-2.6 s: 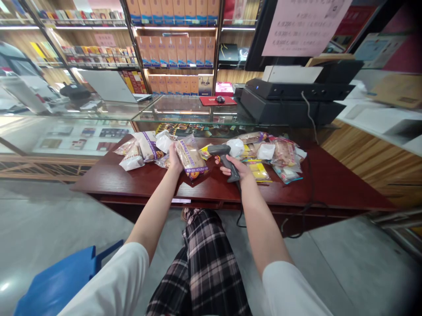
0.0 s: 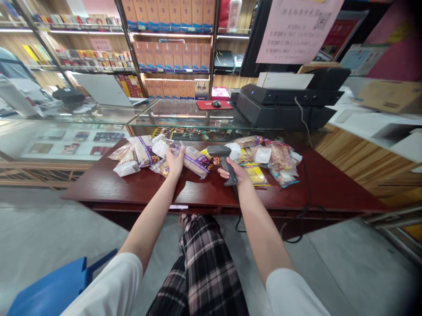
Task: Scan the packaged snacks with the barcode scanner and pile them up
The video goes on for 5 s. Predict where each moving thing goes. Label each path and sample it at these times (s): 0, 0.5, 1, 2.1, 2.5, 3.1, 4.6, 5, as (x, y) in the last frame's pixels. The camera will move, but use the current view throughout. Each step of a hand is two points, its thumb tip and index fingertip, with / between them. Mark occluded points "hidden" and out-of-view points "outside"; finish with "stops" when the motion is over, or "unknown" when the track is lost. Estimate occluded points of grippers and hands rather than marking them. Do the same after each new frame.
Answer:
dark gray barcode scanner: (224, 159) (225, 158) (229, 156) (231, 156) (226, 157) (223, 159) (258, 159) (248, 156)
purple-trimmed cracker bag: (194, 162) (195, 162) (155, 128) (150, 137) stops
yellow-edged snack packet: (206, 154) (206, 154) (206, 154) (209, 153) (190, 144) (196, 152) (194, 144) (197, 142)
left hand: (183, 148)/(175, 151) (184, 149)/(176, 151) (144, 127)/(137, 131) (206, 160)/(202, 153) (183, 144)/(192, 143) (192, 151)/(199, 150) (200, 156)/(201, 147) (232, 167)/(229, 151)
right hand: (224, 156)/(217, 158) (224, 158)/(219, 159) (229, 153)/(223, 154) (230, 153)/(227, 154) (227, 155)/(221, 156) (222, 157)/(217, 160) (258, 154)/(252, 158) (244, 153)/(240, 157)

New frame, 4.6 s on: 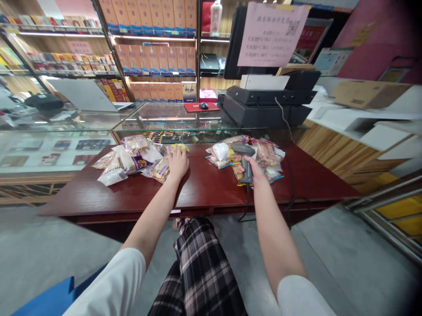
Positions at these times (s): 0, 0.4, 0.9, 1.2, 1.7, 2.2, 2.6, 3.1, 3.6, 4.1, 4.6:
dark gray barcode scanner: (245, 158) (236, 156) (241, 158) (234, 156) (217, 157) (219, 156) (221, 156) (232, 151) (226, 153) stops
teal-edged snack packet: (218, 162) (212, 159) (203, 167) (202, 162) (191, 153) (191, 153) (170, 144) (171, 149) stops
white-wrapped pastry packet: (221, 151) (221, 151) (211, 156) (216, 158) (210, 160) (210, 160) (210, 160) (210, 160) (205, 160) (199, 155) (197, 150)
left hand: (190, 159)/(190, 150) (222, 167)/(218, 152) (207, 173)/(205, 166) (203, 167)/(203, 161) (181, 150)/(190, 147) (181, 149)/(190, 148) (179, 153)/(175, 145) (190, 157)/(186, 149) (207, 166)/(204, 156) (198, 161)/(197, 154) (189, 152)/(191, 152)
right hand: (245, 154)/(239, 157) (232, 153)/(229, 157) (239, 156)/(234, 159) (230, 154)/(228, 156) (215, 157)/(215, 162) (217, 154)/(214, 158) (220, 152)/(219, 158) (231, 146)/(227, 150) (222, 152)/(220, 154) stops

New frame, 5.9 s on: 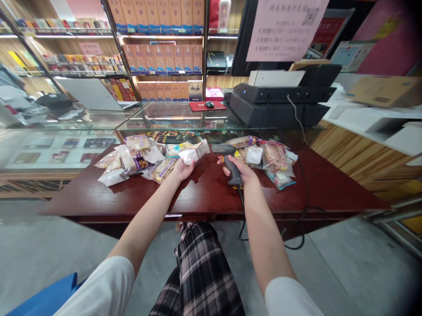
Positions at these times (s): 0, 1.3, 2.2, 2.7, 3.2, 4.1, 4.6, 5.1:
dark gray barcode scanner: (228, 158) (238, 152) (245, 153) (239, 150) (234, 148) (228, 157) (227, 157) (223, 160)
white-wrapped pastry packet: (194, 153) (190, 141) (162, 147) (175, 150) (180, 153) stops
yellow-edged snack packet: (236, 178) (236, 178) (236, 178) (224, 172) (213, 166) (202, 159) (192, 153) (193, 157)
left hand: (188, 156)/(194, 152) (179, 149)/(182, 148) (183, 156)/(176, 142) (197, 161)/(200, 151) (210, 168)/(209, 164) (198, 165)/(201, 160) (186, 157)/(188, 151) (189, 160)/(191, 149)
right hand: (228, 156)/(221, 159) (238, 148)/(231, 152) (243, 148)/(239, 149) unknown

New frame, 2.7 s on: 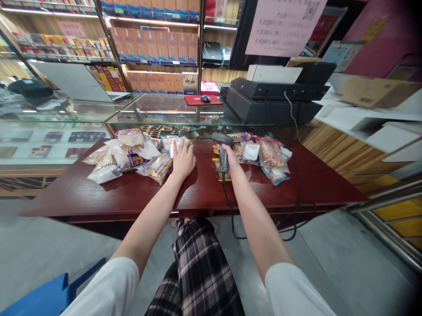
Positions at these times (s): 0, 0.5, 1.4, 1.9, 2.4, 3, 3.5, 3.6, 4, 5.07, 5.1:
dark gray barcode scanner: (237, 147) (232, 144) (226, 153) (225, 153) (221, 156) (222, 155) (223, 149) (224, 150) (226, 155) (233, 152) (233, 152)
white-wrapped pastry packet: (175, 146) (197, 150) stops
yellow-edged snack packet: (223, 169) (211, 163) (199, 155) (189, 149) (191, 154) (192, 154) (172, 135) (173, 140) (176, 151) stops
yellow-edged snack packet: (217, 150) (217, 150) (217, 150) (217, 150) (217, 150) (217, 150) (217, 150) (212, 153) stops
left hand: (194, 157)/(197, 147) (208, 164)/(206, 161) (195, 162)/(198, 156) (183, 153)/(185, 147) (186, 156)/(187, 145) (187, 154)/(188, 145) (176, 144)/(177, 133) (178, 147)/(181, 138) (184, 149)/(189, 144) (202, 162)/(203, 153) (202, 163)/(202, 154)

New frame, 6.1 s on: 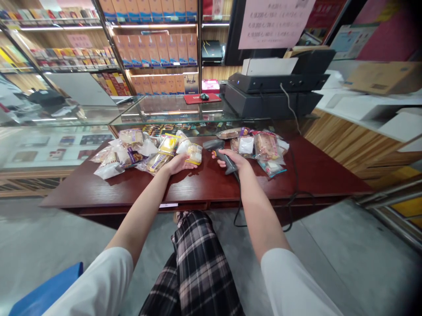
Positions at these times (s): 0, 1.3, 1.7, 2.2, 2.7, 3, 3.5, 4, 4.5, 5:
dark gray barcode scanner: (220, 152) hidden (260, 143) (259, 144) (255, 145) (255, 148) (251, 152) (240, 147) (227, 161) (213, 165)
yellow-edged snack packet: (193, 154) (182, 140) stops
purple-trimmed cracker bag: (233, 133) (233, 133) (233, 133) (233, 133) (230, 132) (229, 135) (222, 146) (210, 158) (195, 151) (186, 147)
left hand: (190, 158)/(197, 158) (185, 151)/(178, 140) (203, 153)/(206, 141) (226, 144)/(227, 133) (224, 147)/(225, 143) (221, 147)/(222, 141) (216, 162)/(215, 146) (202, 168)/(201, 162) (194, 161)/(195, 161) (187, 157)/(191, 160)

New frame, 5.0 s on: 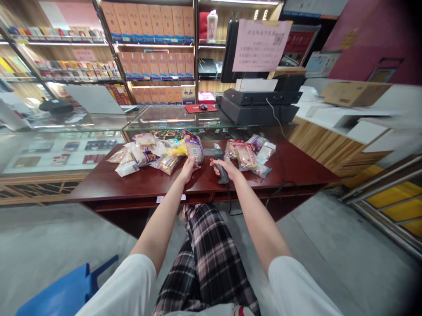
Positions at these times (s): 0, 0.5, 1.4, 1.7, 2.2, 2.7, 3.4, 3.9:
dark gray barcode scanner: (218, 161) (223, 158) (229, 157) (241, 155) (239, 156) (234, 157) (229, 158) (229, 159)
purple-trimmed cracker bag: (193, 147) (190, 147) (173, 141) stops
white-wrapped pastry packet: (247, 137) (247, 137) (247, 137) (247, 137) (215, 158) (208, 147) (209, 151) (208, 151)
left hand: (195, 156)/(197, 159) (194, 156)/(193, 154) (186, 150)/(177, 139) (217, 159)/(213, 156) (210, 164)/(212, 152) (209, 160)/(206, 151) (204, 163)/(206, 150) (203, 162)/(205, 151)
right hand: (213, 162)/(212, 160) (221, 158)/(218, 158) (229, 155)/(225, 156) (242, 154)/(237, 154) (240, 155)/(237, 154) (234, 155)/(232, 156) (227, 155)/(225, 157) (225, 156)/(225, 158)

